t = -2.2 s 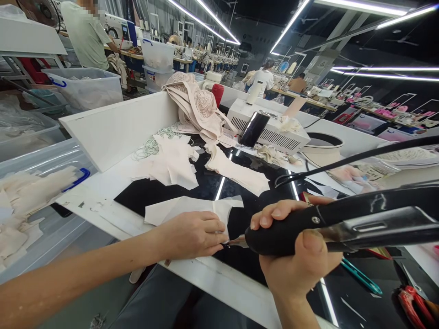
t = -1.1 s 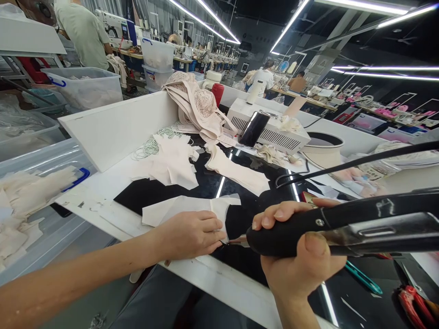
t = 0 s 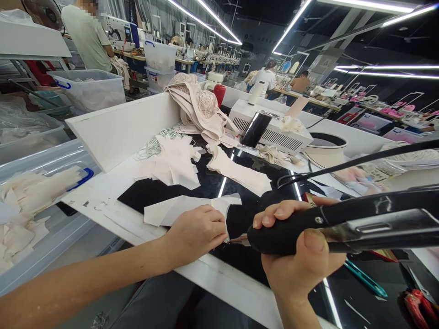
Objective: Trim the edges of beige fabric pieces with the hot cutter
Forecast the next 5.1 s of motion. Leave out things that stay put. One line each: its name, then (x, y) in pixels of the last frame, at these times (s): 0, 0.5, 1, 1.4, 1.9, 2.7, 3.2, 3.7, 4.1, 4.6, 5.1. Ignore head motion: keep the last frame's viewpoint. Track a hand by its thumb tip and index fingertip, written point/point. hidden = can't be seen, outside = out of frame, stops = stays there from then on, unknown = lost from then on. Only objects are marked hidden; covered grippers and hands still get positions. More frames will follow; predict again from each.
black handheld hot cutter: (350, 223) (344, 220) (344, 221) (343, 220) (346, 219) (396, 215) (357, 199) (358, 201) (355, 201) (363, 200) (359, 200)
beige fabric piece: (194, 207) (193, 207) (194, 208) (193, 207) (193, 207) (194, 224) (186, 223) (185, 222) stops
left hand: (226, 232)/(221, 237) (225, 234)/(221, 238) (225, 234)/(222, 238) (224, 235)/(222, 238) (225, 235)/(221, 237) (213, 263)/(217, 263) (237, 234)/(246, 235) (235, 235)/(243, 236) stops
right hand: (300, 220)/(314, 202) (300, 215)/(314, 199) (294, 214)/(312, 199) (297, 216)/(312, 200) (298, 213)/(313, 197) (340, 207)/(350, 194) (322, 193)/(332, 185) (321, 197)/(330, 189) (315, 197)/(327, 192) (323, 197)/(332, 188) (317, 197)/(329, 188)

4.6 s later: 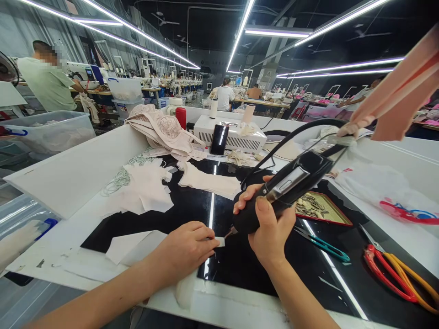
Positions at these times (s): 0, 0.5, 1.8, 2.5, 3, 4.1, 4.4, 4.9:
black handheld hot cutter: (281, 188) (279, 189) (284, 201) (259, 191) (267, 194) (270, 202) (276, 204) (273, 203)
left hand: (213, 247)/(219, 246) (213, 248)/(220, 245) (203, 246)/(207, 250) (204, 249)/(206, 251) (205, 249)/(206, 251) (204, 246)/(209, 248) (203, 248)/(211, 245) (197, 247)/(214, 244)
right hand: (254, 194)/(265, 183) (252, 195)/(263, 183) (255, 204)/(266, 191) (233, 195)/(246, 182) (239, 195)/(252, 182) (242, 206)/(254, 192) stops

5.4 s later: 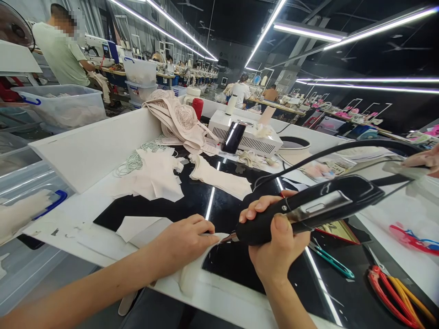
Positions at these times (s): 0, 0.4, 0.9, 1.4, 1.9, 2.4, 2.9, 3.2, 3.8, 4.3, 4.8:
black handheld hot cutter: (305, 209) (312, 209) (309, 208) (314, 217) (327, 235) (325, 240) (297, 209) (290, 205) (282, 203) (288, 206) (276, 199)
beige fabric piece: (169, 238) (169, 237) (169, 237) (174, 235) (175, 231) stops
left hand: (204, 239)/(220, 238) (204, 239)/(218, 240) (202, 237)/(218, 238) (182, 246)/(203, 247) (183, 244)/(203, 246) (210, 298)/(217, 254) (209, 302)/(217, 254) (207, 302)/(217, 254) (206, 296)/(214, 256) (201, 298)/(210, 257) (201, 301)/(211, 258)
right hand: (272, 210)/(284, 194) (275, 206)/(288, 194) (275, 204)/(288, 195) (275, 210)/(293, 200) (277, 225)/(298, 216) (275, 232)/(292, 217) (260, 205)/(275, 196) (255, 200)/(271, 193) (249, 199)/(264, 191) (252, 202)/(271, 191) (244, 195)/(260, 187)

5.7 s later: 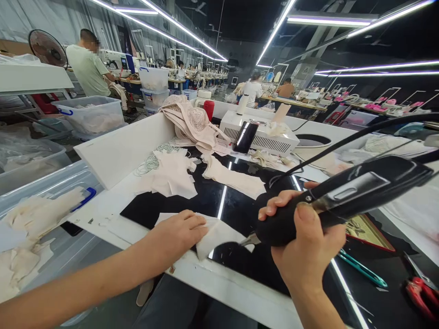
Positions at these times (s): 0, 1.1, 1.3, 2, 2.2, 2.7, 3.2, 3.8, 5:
black handheld hot cutter: (335, 201) (360, 229) (361, 229) (363, 229) (359, 230) (339, 212) (333, 208) (330, 209) (320, 202)
beige fabric piece: (204, 233) (212, 236) (211, 234) (215, 232) (214, 231) (214, 231) (214, 232) (217, 238) (216, 247)
left hand: (192, 233)/(206, 234) (236, 264)/(242, 272) (236, 260)/(242, 266) (232, 253)/(242, 255) (232, 253)/(241, 256) (231, 253)/(238, 255) (232, 259)/(238, 255) (234, 273)/(240, 254) (226, 272)/(235, 253)
right hand: (293, 198)/(308, 188) (309, 222)/(323, 210) (309, 223)/(323, 211) (312, 225)/(326, 211) (312, 227)/(326, 211) (302, 211)/(312, 197) (296, 205)/(308, 193) (290, 208)/(303, 195) (283, 200)/(298, 190)

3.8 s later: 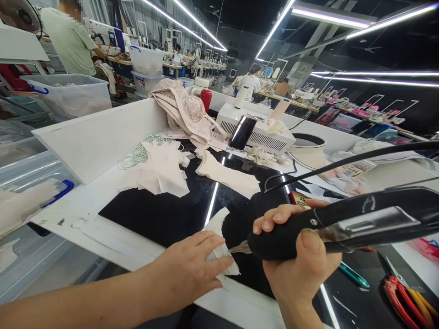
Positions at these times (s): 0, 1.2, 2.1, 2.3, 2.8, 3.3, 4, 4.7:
black handheld hot cutter: (344, 225) (332, 217) (334, 217) (336, 218) (335, 218) (338, 219) (308, 204) (291, 191)
beige fabric piece: (207, 241) (207, 251) (199, 270) (199, 269) (199, 269) (198, 270) (201, 271) (203, 271)
left hand: (224, 280)/(231, 260) (216, 278)/(226, 258) (205, 221)/(224, 233) (201, 219)/(219, 232) (200, 228)/(220, 240) (195, 230)/(218, 244) (199, 232)/(220, 245) (200, 232)/(220, 246)
right hand: (297, 221)/(309, 204) (289, 211)/(304, 198) (285, 211)/(298, 198) (287, 213)/(299, 199) (284, 213)/(299, 199) (285, 212)/(300, 199) (272, 197)/(289, 187) (261, 187)/(280, 179)

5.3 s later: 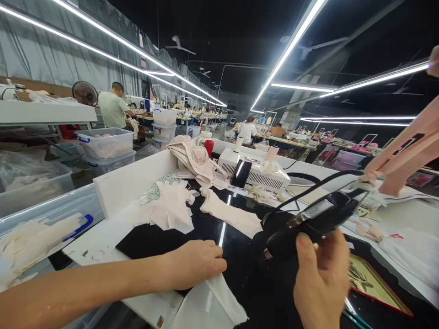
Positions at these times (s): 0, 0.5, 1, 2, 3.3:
black handheld hot cutter: (312, 225) (432, 281) stops
beige fabric piece: (208, 303) (212, 307) (211, 287) (229, 212) (231, 215)
left hand: (212, 269)/(212, 274) (218, 269)/(214, 279) (197, 246)/(199, 247) (220, 190)/(214, 194) (173, 195)/(171, 191)
right hand: (303, 235)/(322, 223) (247, 250)/(233, 250) (211, 257)/(206, 264) (241, 205)/(242, 206) (220, 230)/(213, 227)

